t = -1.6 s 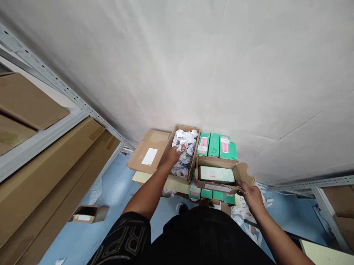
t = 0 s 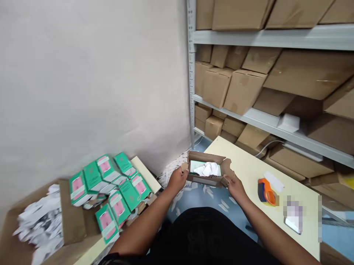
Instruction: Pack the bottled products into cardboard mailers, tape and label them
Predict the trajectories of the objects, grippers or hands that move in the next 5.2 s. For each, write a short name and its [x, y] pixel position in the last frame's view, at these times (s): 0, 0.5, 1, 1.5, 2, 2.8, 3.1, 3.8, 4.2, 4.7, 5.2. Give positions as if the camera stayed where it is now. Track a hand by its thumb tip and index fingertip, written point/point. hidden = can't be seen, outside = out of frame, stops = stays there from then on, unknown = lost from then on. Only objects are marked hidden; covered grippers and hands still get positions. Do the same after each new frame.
small brown cardboard mailer: [206, 170] [232, 160] [235, 155] [237, 156] [236, 156] [236, 156] [238, 156] [238, 156] stops
wad of crumpled white paper: [208, 169] [234, 160] [237, 154] [239, 156] [237, 155] stops
orange and blue tape dispenser: [267, 192] [267, 192] [267, 192] [267, 192] [267, 192] [267, 192] [263, 189] [274, 183] [245, 156] [236, 153] [234, 153]
left hand: [187, 169]/[188, 171] [216, 153]/[218, 153] [223, 150]/[225, 147] [227, 156]/[231, 150] [226, 157]/[230, 152] [227, 153]/[231, 153] [225, 153]/[231, 153] [227, 152]/[231, 152] [231, 143]/[229, 148] [229, 140]/[229, 145] [225, 145]/[225, 147]
right hand: [224, 174]/[222, 171] [249, 171]/[243, 171] [251, 164]/[249, 164] [243, 169]/[246, 164] [246, 165]/[250, 163] [249, 167]/[251, 167] [262, 186]/[265, 186] [279, 180]/[276, 184] [250, 147]/[253, 156] [239, 145]/[242, 153] [235, 143]/[239, 151]

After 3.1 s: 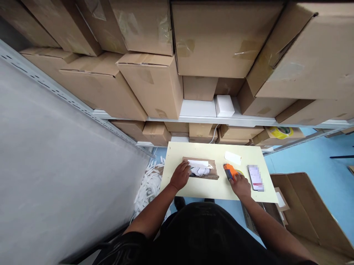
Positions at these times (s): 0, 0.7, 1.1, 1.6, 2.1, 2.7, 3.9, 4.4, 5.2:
orange and blue tape dispenser: [232, 174] [239, 170] [207, 166] [197, 162] [196, 163] [196, 164] [200, 166] stops
left hand: [187, 172]/[192, 167] [188, 170]/[192, 167] [187, 159]/[188, 165] [183, 158]/[186, 162] [182, 163]/[184, 165] [181, 163]/[181, 166] [179, 165]/[180, 167] [178, 159]/[178, 163] [180, 162]/[180, 165]
right hand: [232, 178]/[233, 174] [243, 175]/[243, 179] [207, 162]/[215, 170] [195, 159]/[203, 165] [191, 158]/[199, 164] [190, 158]/[199, 165] [192, 161]/[202, 165] [197, 159]/[206, 165] [194, 159]/[204, 164]

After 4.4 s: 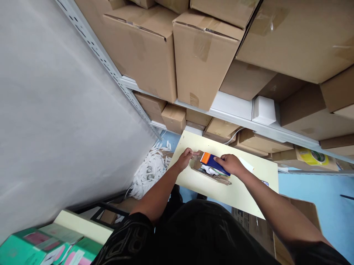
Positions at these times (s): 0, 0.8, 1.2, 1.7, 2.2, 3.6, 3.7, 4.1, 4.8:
left hand: [194, 152]/[191, 155] [193, 154]/[192, 157] [194, 156]/[194, 156] [199, 179]/[201, 159] [203, 174]/[204, 152] [214, 182]/[219, 179] [213, 181]/[219, 178] [211, 178]/[215, 176] [201, 153]/[198, 154]
right hand: [214, 157]/[221, 167] [210, 156]/[218, 165] [209, 156]/[217, 164] [209, 156]/[217, 163] [210, 154]/[217, 162] [209, 151]/[218, 156] [209, 150]/[218, 155] [212, 155]/[219, 164] [209, 156]/[217, 163]

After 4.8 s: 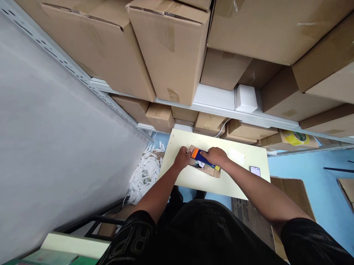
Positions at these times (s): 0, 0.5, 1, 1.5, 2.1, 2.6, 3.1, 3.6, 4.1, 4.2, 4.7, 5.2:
orange and blue tape dispenser: [205, 158] [204, 158] [218, 164] [235, 170] [235, 169] [236, 172] [239, 172] [238, 172] [233, 176] [231, 175] [229, 167] [231, 169]
left hand: [191, 150]/[189, 151] [192, 149]/[189, 154] [190, 149]/[187, 152] [190, 150]/[186, 154] [210, 177]/[212, 168] [210, 168]/[215, 161] [212, 171]/[216, 159] [212, 171]/[215, 159] [211, 171]/[215, 159] [212, 171]/[216, 159] [210, 169]/[214, 158] [186, 171]/[187, 154]
right hand: [199, 152]/[208, 157] [199, 152]/[208, 158] [214, 157]/[222, 165] [233, 164]/[239, 173] [232, 163]/[240, 172] [232, 166]/[241, 174] [236, 167]/[244, 174] [231, 165]/[240, 171] [228, 165]/[233, 171] [229, 167]/[232, 174] [227, 172]/[227, 169] [215, 176]/[217, 164]

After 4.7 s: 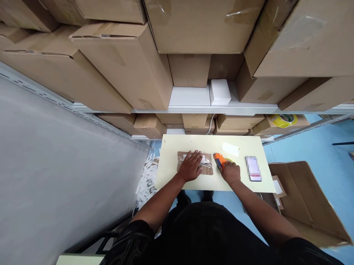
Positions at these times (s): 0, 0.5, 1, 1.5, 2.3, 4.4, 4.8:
orange and blue tape dispenser: [223, 163] [224, 164] [224, 164] [224, 163] [225, 193] hidden [218, 205]
left hand: [201, 168]/[203, 156] [179, 174]/[177, 157] [183, 160]/[184, 161] [181, 167]/[183, 165] [224, 177]/[222, 178] [202, 164]/[210, 162] [179, 180]/[193, 166]
right hand: [221, 167]/[222, 165] [209, 174]/[210, 162] [210, 157]/[210, 163] [219, 170]/[221, 167] [226, 202]/[224, 198] unknown

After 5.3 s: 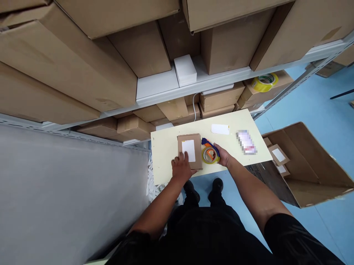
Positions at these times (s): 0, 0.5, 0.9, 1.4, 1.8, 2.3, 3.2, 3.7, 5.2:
small brown cardboard mailer: [190, 152] [191, 150] [194, 147] [193, 145] [194, 143] [197, 142] [190, 142] [186, 147] [190, 149]
orange and blue tape dispenser: [210, 152] [212, 153] [211, 178] [218, 151] [220, 155] [213, 159] [209, 176] [210, 151] [209, 151]
left hand: [196, 169]/[186, 151] [201, 168]/[193, 148] [207, 161]/[195, 146] [192, 158]/[190, 141] [196, 155]/[189, 138] [201, 159]/[191, 145] [198, 159]/[191, 142] [189, 165]/[193, 155] [197, 169]/[194, 152]
right hand: [213, 144]/[208, 149] [216, 147]/[209, 152] [218, 171]/[209, 174] [221, 144]/[217, 149] [225, 150]/[217, 153] [219, 155]/[211, 154] [213, 169]/[206, 171] [213, 144]/[208, 149] [214, 145]/[208, 150]

